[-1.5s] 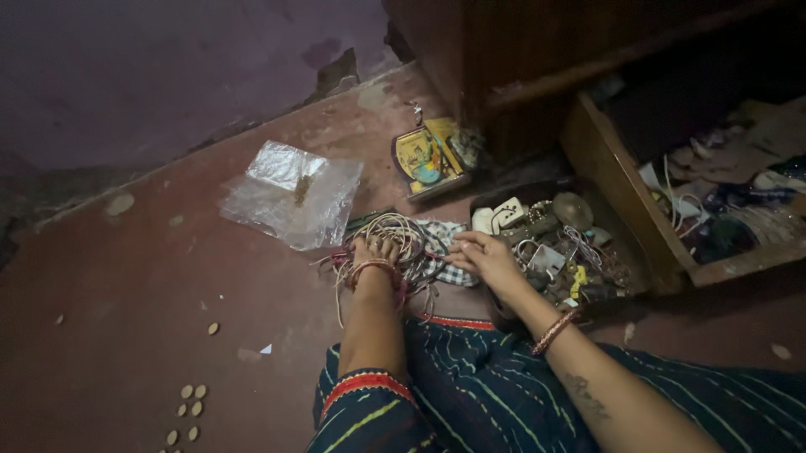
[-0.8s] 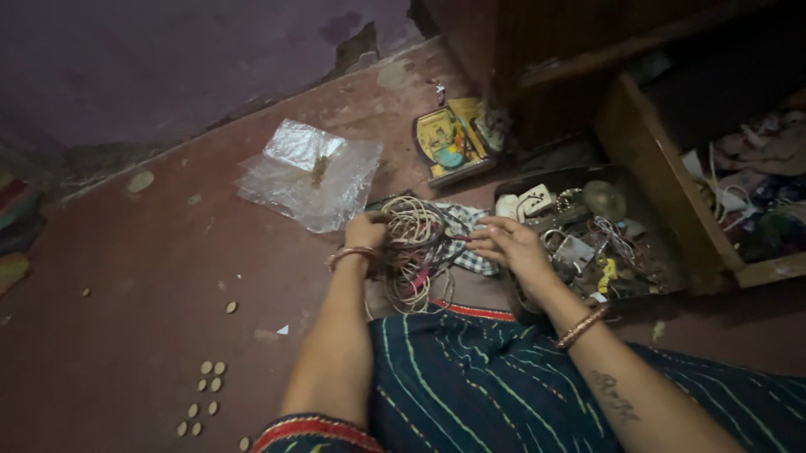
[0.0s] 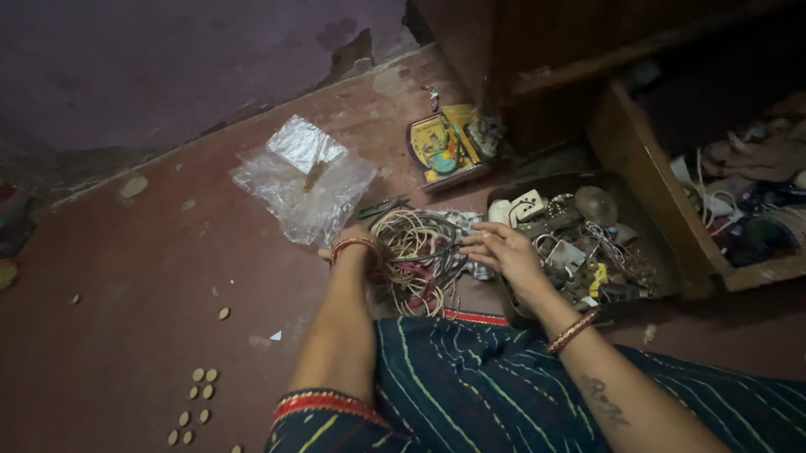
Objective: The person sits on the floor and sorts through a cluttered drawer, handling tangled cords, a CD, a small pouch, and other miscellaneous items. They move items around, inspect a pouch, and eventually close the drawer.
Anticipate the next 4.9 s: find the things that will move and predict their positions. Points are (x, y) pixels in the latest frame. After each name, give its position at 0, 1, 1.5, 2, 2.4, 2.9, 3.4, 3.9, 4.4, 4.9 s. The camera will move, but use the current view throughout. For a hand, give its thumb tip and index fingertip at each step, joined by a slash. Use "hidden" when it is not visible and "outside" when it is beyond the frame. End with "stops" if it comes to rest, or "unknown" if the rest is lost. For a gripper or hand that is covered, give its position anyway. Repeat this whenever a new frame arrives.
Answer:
tangled bundle of cords: (418, 252) (386, 68) (609, 88) (589, 230) (584, 233) (576, 236) (594, 242) stops
left hand: (392, 257)/(368, 242) (321, 90)/(305, 68) (483, 123)/(479, 110) (502, 203)/(479, 209) (568, 237)/(554, 205) (561, 271)/(556, 230) (418, 236)/(412, 238) (425, 285)/(422, 273) (380, 269)/(370, 272) (412, 283)/(401, 288)
right hand: (487, 233)/(474, 228) (462, 217)/(450, 214) (553, 208)/(526, 203) (638, 217)/(634, 215) (577, 217)/(595, 212) (543, 235)/(570, 206) (588, 227)/(592, 202) (611, 219)/(601, 208) (608, 233)/(608, 223) (604, 232)/(611, 221)

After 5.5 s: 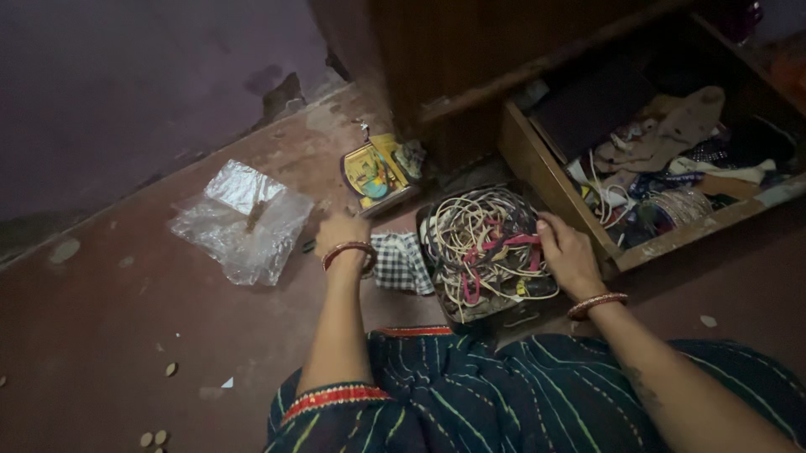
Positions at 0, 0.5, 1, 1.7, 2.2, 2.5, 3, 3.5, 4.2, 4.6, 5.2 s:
tangled bundle of cords: (486, 247) (486, 247) (504, 247) (500, 254) (484, 257) (488, 247) (489, 244) (487, 245) (499, 257) stops
checkered cloth pouch: (402, 262) (402, 262) (402, 262) (402, 262) (402, 262) (402, 262) (402, 262) (402, 262) (399, 254) (352, 213) (323, 296)
left hand: (356, 214)/(350, 224) (438, 189)/(431, 193) (460, 227)/(457, 228) (454, 224)/(449, 197) (460, 241)/(437, 217) (464, 222)/(449, 193) (445, 246)/(428, 242) (494, 312)/(498, 310) (415, 286)/(415, 255) (340, 218)/(342, 208) (352, 280)/(352, 256)
right hand: (542, 224)/(542, 214) (557, 223)/(551, 211) (544, 233)/(543, 220) (509, 266)/(511, 231) (499, 264)/(505, 229) (500, 251)/(500, 221) (534, 309)/(532, 293) (527, 295)/(530, 286) (546, 262)/(547, 243) (548, 254)/(549, 238) (552, 253)/(561, 241)

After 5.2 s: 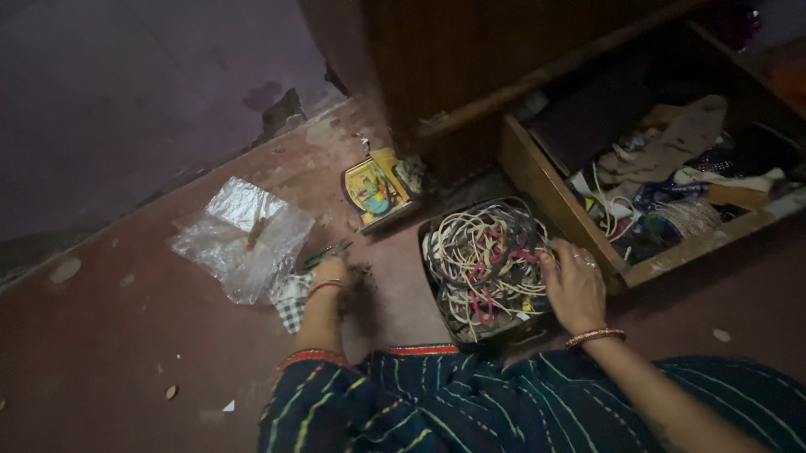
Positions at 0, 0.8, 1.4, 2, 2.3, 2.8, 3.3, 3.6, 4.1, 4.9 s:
tangled bundle of cords: (486, 262) (486, 262) (494, 265) (496, 267) (497, 266) (512, 255) stops
checkered cloth pouch: (292, 302) (292, 302) (292, 302) (292, 302) (292, 302) (311, 307) (430, 199) (429, 213) (428, 189) (391, 216)
string of brown beads: (358, 272) (400, 238) (506, 233) (508, 230) stops
left hand: (348, 285)/(347, 261) (404, 232)/(403, 227) (460, 224)/(475, 200) (448, 223)/(457, 209) (415, 215)/(420, 204) (368, 298)/(358, 292) (387, 202)/(393, 180) (417, 204)/(421, 189) (425, 180)/(395, 159) (386, 204)/(349, 204)
right hand: (544, 255)/(553, 243) (555, 238)/(554, 230) (510, 204)/(499, 213) (483, 229)/(488, 225) (479, 238)/(490, 229) (579, 165)/(549, 175) (476, 184)/(468, 187) (448, 189)/(412, 200) (448, 184)/(430, 186) (493, 204)/(494, 203)

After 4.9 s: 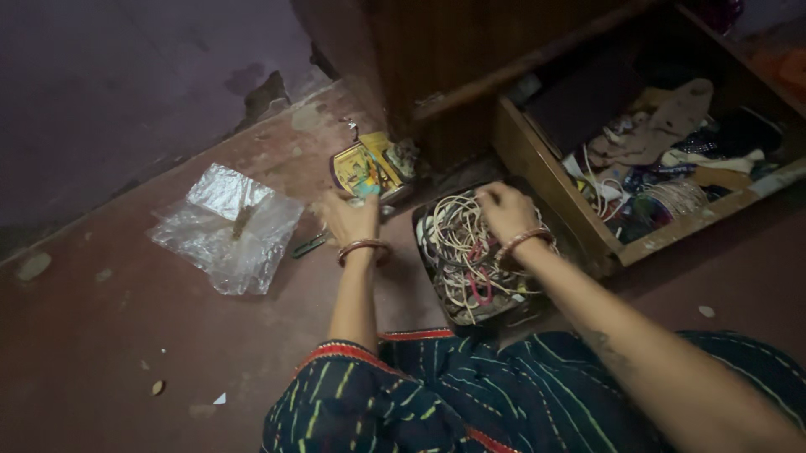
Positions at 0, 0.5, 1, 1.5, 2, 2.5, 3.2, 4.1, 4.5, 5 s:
dark metal box of odds and ends: (489, 258) (478, 254) (444, 258) (358, 269) (300, 316) stops
checkered cloth pouch: (353, 225) (292, 268) stops
rainbow-colored disc spool: hidden hidden hidden hidden hidden hidden hidden (594, 167) (448, 161) (472, 234)
left hand: (372, 194)/(335, 195) (420, 242)/(410, 254) (372, 258)/(364, 249) (297, 230)/(286, 222) (416, 174)/(421, 161) (506, 173)/(496, 145) (532, 221)/(542, 208) (552, 178)/(521, 149) (419, 168)/(387, 159) (456, 233)/(447, 233)
right hand: (482, 194)/(483, 192) (518, 185)/(541, 191) (487, 170)/(492, 194) (412, 201)/(414, 206) (436, 202)/(426, 205) (582, 146)/(531, 147) (567, 237)/(616, 183) (608, 157)/(600, 133) (613, 184)/(609, 177) (560, 206)/(555, 197)

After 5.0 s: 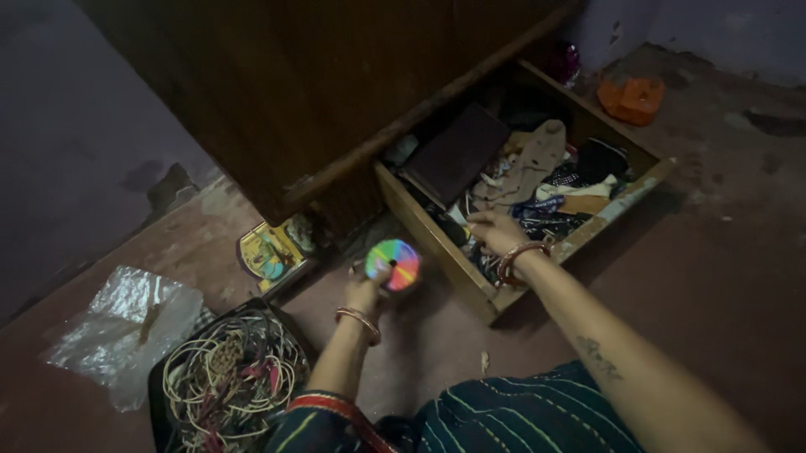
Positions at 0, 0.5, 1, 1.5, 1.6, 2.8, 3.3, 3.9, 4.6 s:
rainbow-colored disc spool: (393, 264) (402, 283) stops
dark brown flat book: (456, 154) (456, 154) (475, 180) (475, 190) (444, 191) (385, 261) (329, 280) stops
beige socks: (526, 167) (526, 167) (526, 167) (526, 167) (526, 167) (526, 167) (526, 167) (520, 172) (480, 217)
left hand: (389, 266)/(383, 267) (413, 216)/(401, 191) (434, 206)/(420, 200) (422, 200)/(411, 200) (387, 211)/(380, 211) (387, 270)/(359, 255) (471, 241)/(468, 206) (472, 258)/(477, 222) (491, 269)/(481, 229)
right hand: (469, 225)/(467, 218) (488, 214)/(480, 214) (509, 259)/(495, 257) (527, 228)/(535, 213) (520, 220)/(531, 208) (510, 201)/(509, 197) (506, 209)/(500, 207) (494, 208)/(517, 202) (492, 256)/(491, 260)

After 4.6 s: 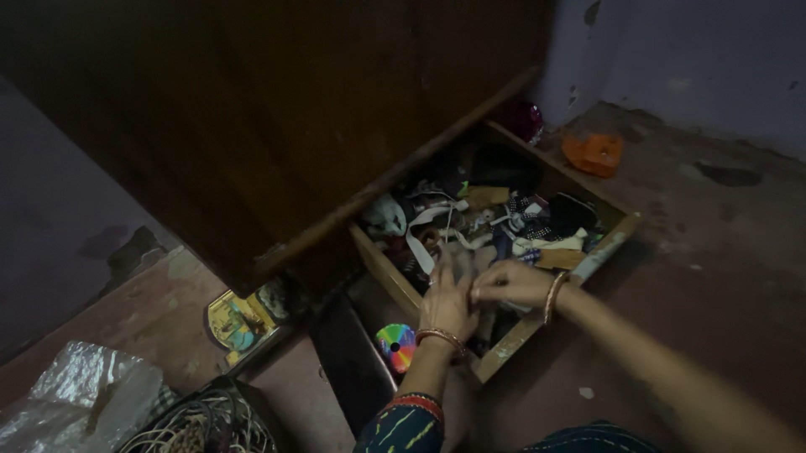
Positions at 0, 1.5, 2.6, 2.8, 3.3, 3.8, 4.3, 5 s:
beige socks: (469, 264) hidden hidden (479, 289) stops
tan sock: (486, 196) (476, 239) hidden hidden (584, 234) stops
left hand: (477, 308)/(466, 268) (485, 259)/(447, 219) (472, 212)/(464, 192) (472, 225)/(470, 217) (390, 214)/(392, 204) (403, 251)/(403, 243) (429, 265)/(438, 250) (478, 291)/(487, 283)
right hand: (477, 295)/(476, 298) (473, 272)/(480, 240) (526, 196)/(490, 201) (499, 203)/(468, 210) (375, 320)/(388, 303) (449, 321)/(443, 280) (426, 288)/(404, 287) (592, 252)/(550, 256)

